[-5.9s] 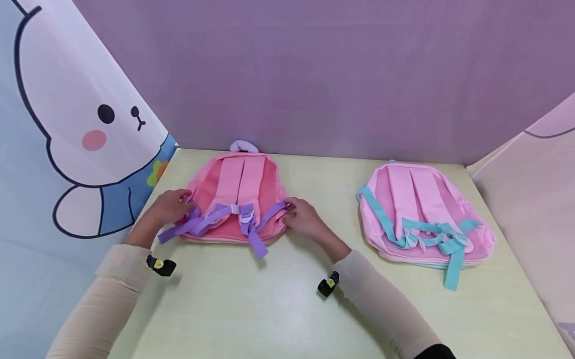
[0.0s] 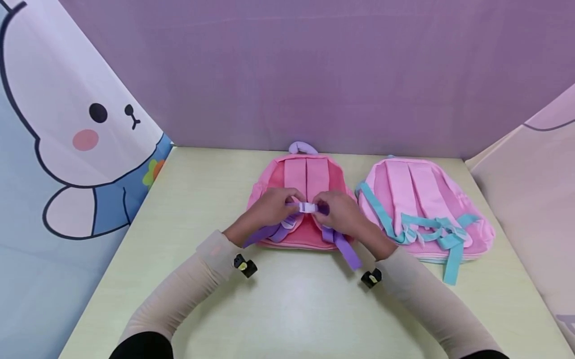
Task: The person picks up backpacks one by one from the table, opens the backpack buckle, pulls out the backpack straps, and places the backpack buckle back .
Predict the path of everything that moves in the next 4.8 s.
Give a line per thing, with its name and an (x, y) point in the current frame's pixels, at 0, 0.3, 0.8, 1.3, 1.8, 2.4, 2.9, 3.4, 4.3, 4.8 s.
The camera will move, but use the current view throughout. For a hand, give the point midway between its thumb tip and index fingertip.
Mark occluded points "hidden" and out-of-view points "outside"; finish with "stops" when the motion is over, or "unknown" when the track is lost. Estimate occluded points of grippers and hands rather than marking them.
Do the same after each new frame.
left hand: (300, 206) (299, 206) (301, 205) (306, 209) stops

